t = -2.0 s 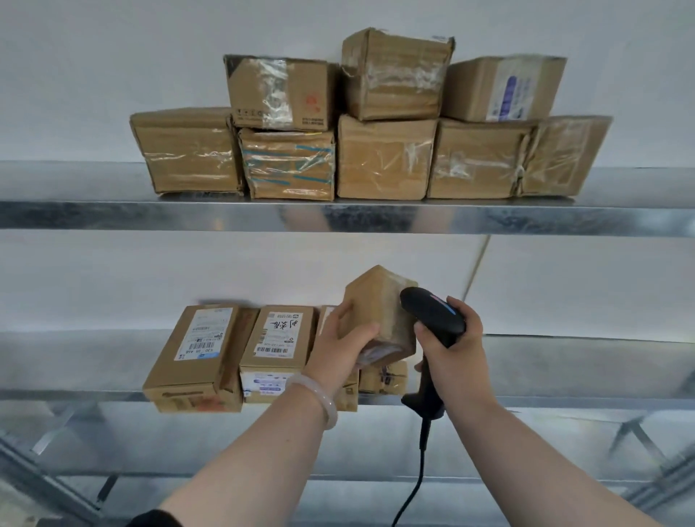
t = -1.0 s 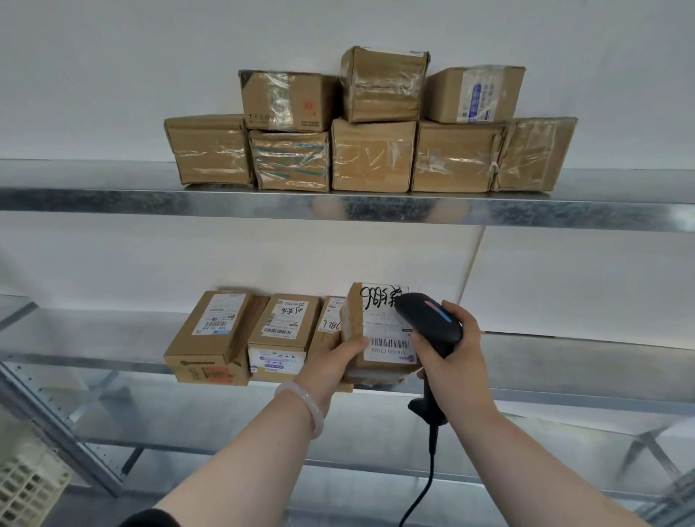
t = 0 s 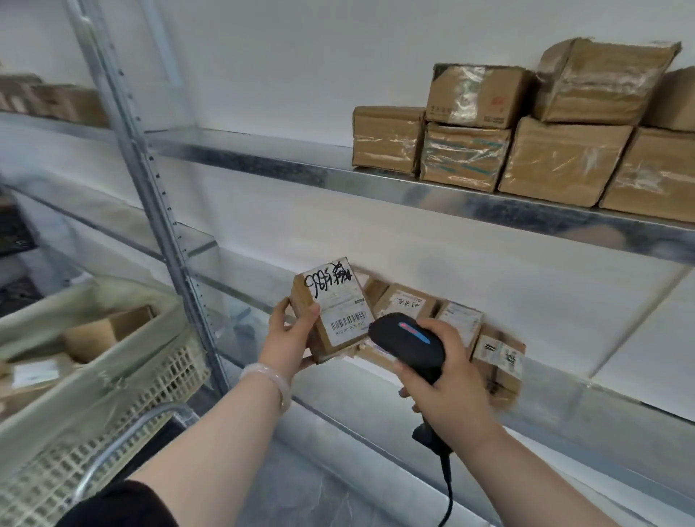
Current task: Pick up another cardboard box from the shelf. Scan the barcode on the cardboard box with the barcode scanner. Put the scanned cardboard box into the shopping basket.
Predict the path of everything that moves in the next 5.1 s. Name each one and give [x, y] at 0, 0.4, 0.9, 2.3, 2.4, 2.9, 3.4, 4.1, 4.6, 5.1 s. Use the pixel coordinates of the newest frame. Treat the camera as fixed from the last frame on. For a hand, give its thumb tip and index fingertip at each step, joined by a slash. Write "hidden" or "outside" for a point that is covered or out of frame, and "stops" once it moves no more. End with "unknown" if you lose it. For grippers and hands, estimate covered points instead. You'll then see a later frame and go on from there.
black barcode scanner: [410, 348] [260, 339] [91, 328] [32, 308] [78, 292] [300, 253] outside outside outside outside
cardboard box with bold scribbled label: [332, 309] [228, 306] [108, 318] outside stops
flat cardboard box with purple-printed tape: [673, 100] [673, 100] [673, 100] [673, 100] [673, 100] [673, 100] [673, 100] [673, 100] outside outside
left hand: [315, 306]/[292, 298] [191, 308]/[167, 299] [35, 319]/[10, 317] outside [53, 315]/[32, 286] [285, 262]/[278, 207] [592, 225]/[578, 130] outside outside outside
right hand: [395, 368]/[412, 326] [250, 360]/[255, 316] [82, 350]/[90, 307] [22, 327]/[25, 289] [74, 310]/[73, 274] [289, 268]/[303, 229] [632, 226]/outside outside outside outside

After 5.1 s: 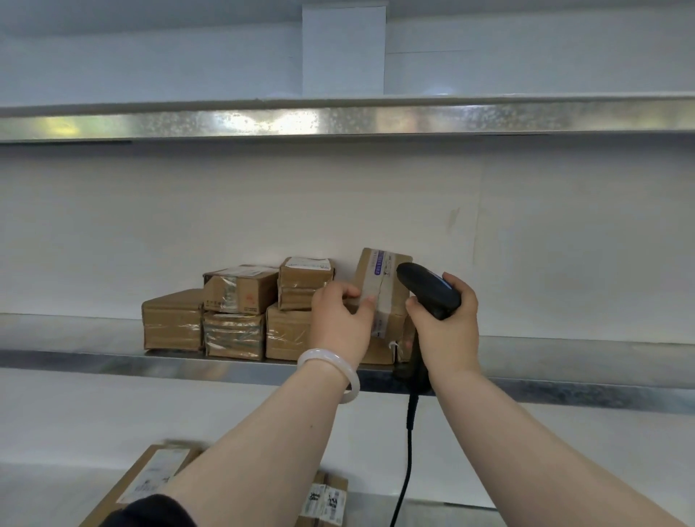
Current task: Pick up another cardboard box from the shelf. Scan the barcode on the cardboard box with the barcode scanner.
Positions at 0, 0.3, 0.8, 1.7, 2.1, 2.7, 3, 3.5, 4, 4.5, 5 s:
black barcode scanner: [430, 293] [439, 335] [430, 418] [395, 481] [372, 500] outside outside outside outside outside outside
flat cardboard box with purple-printed tape: [382, 291] [385, 326] [369, 398] [340, 474] [323, 502] outside outside outside outside outside outside
left hand: [370, 291]/[358, 289] [375, 346]/[361, 311] [380, 423]/[341, 385] [328, 497]/[330, 485] [299, 506]/[300, 499] outside outside outside outside outside outside
right hand: [409, 298]/[444, 274] [416, 345]/[453, 312] [405, 431]/[442, 392] [376, 494]/[406, 452] [357, 517]/[379, 474] outside/[309, 507] outside outside outside outside outside

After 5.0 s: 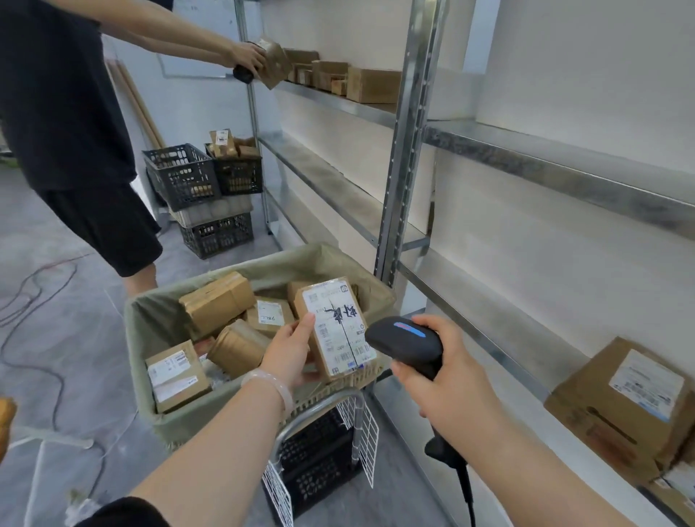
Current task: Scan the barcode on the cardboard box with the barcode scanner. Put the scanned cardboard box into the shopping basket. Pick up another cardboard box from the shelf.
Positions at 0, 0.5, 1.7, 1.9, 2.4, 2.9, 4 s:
black barcode scanner: [407, 346] [324, 283] [589, 370] outside outside outside outside
flat cardboard box with purple-printed tape: [337, 328] [290, 300] [313, 314] stops
left hand: [310, 316]/[311, 325] [286, 296]/[263, 292] [537, 358]/[537, 319] [631, 411]/[641, 374] outside outside outside
right hand: [393, 365]/[409, 321] [316, 297]/[324, 270] [562, 372]/[606, 351] [676, 449]/outside outside outside outside

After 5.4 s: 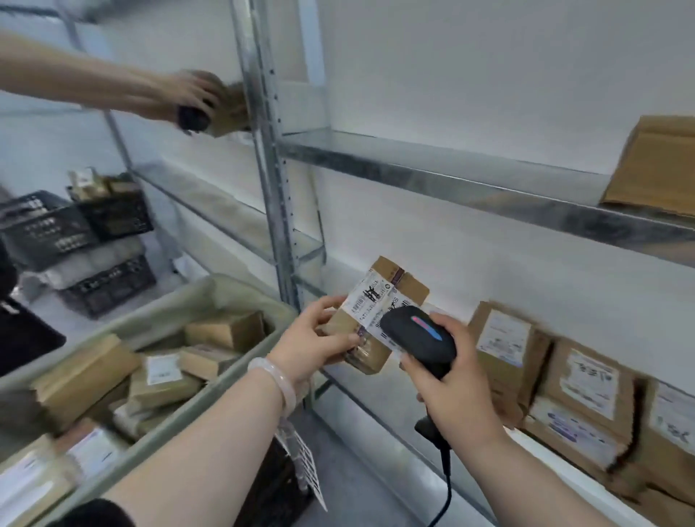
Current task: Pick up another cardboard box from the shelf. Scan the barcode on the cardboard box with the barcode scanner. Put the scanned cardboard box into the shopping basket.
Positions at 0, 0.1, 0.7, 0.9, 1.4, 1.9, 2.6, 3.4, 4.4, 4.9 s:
black barcode scanner: [420, 340] [362, 341] [115, 366] [92, 367] [70, 363] [93, 359] [300, 284] hidden hidden hidden
small cardboard box with wraparound label: [377, 313] [317, 316] [118, 366] [99, 373] [84, 376] [78, 379] hidden hidden hidden hidden
left hand: [359, 341]/[352, 302] [300, 347]/[292, 308] [94, 399]/[87, 360] [79, 402]/[71, 364] [64, 406]/[54, 370] [54, 401]/[41, 381] [279, 289]/[276, 251] outside unknown
right hand: [401, 359]/[424, 319] [346, 364]/[362, 321] [111, 398]/[111, 341] [91, 396]/[84, 344] [73, 389]/[58, 345] [89, 381]/[86, 339] [288, 303]/[298, 262] unknown

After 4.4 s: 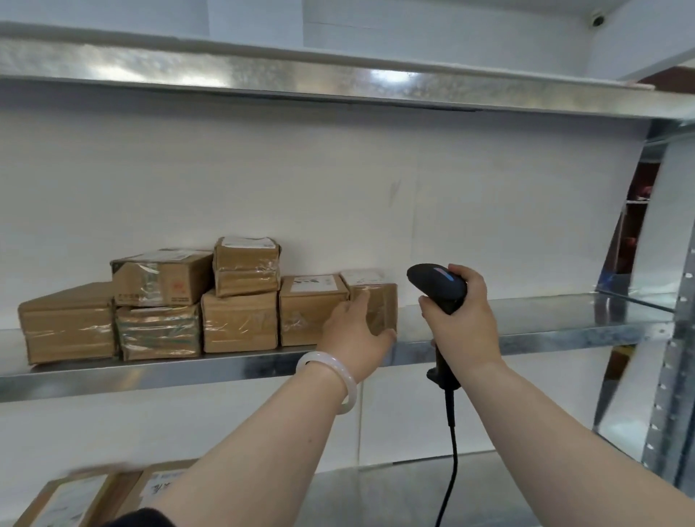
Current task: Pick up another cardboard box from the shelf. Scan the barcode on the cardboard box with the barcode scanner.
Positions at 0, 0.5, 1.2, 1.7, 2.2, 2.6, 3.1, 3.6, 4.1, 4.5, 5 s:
black barcode scanner: [439, 288] [416, 276] [433, 277] [427, 275] [440, 277] [467, 273] [431, 321] outside outside outside outside
cardboard box marked 2859: [372, 301] [372, 301] [372, 301] [372, 301] [392, 309] [408, 286] [353, 317] [172, 516] outside outside outside
taped cardboard box with white top label: [312, 309] [312, 309] [327, 310] [320, 311] [320, 311] [320, 311] [320, 311] [320, 311] [320, 311] [320, 311] hidden
left hand: [391, 325]/[369, 286] [396, 314]/[360, 280] [399, 305]/[367, 279] [407, 301]/[374, 268] [401, 283]/[378, 286] [419, 286]/[414, 271] [365, 350]/[354, 306] outside outside outside unknown
right hand: [424, 298]/[448, 269] [406, 279]/[422, 257] [422, 280]/[439, 256] [416, 280]/[433, 256] [428, 280]/[445, 258] [449, 285]/[474, 253] [401, 345]/[441, 293] outside/[248, 496] outside outside outside

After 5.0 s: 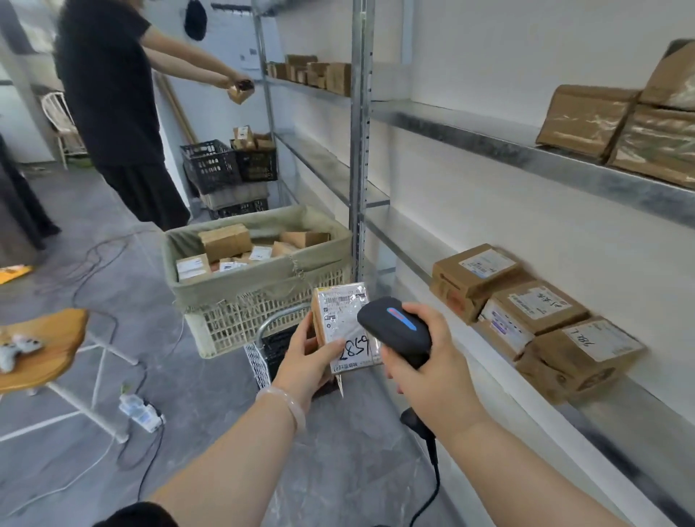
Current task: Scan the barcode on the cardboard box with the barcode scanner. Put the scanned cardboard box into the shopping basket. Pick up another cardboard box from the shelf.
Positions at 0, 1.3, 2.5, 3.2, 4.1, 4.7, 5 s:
black barcode scanner: [397, 331] [239, 248] [255, 202] [375, 211] [634, 374] [637, 384] [642, 377]
cardboard box marked 2859: [344, 327] [229, 271] [235, 205] [252, 221] hidden hidden hidden
narrow cardboard box marked 98L: [579, 358] [579, 358] [579, 358] [579, 358] [579, 358] [579, 358] [593, 367]
left hand: [343, 343]/[318, 311] [234, 286]/[219, 269] [234, 210]/[226, 212] [359, 218]/[366, 196] [580, 356]/[590, 325] [589, 371]/[591, 347] [593, 371]/[575, 335]
right hand: [382, 352]/[400, 309] [233, 260]/[239, 235] [248, 208]/[258, 194] [366, 218]/[382, 199] [613, 384]/[656, 362] [611, 386]/[656, 372] [619, 377]/[662, 368]

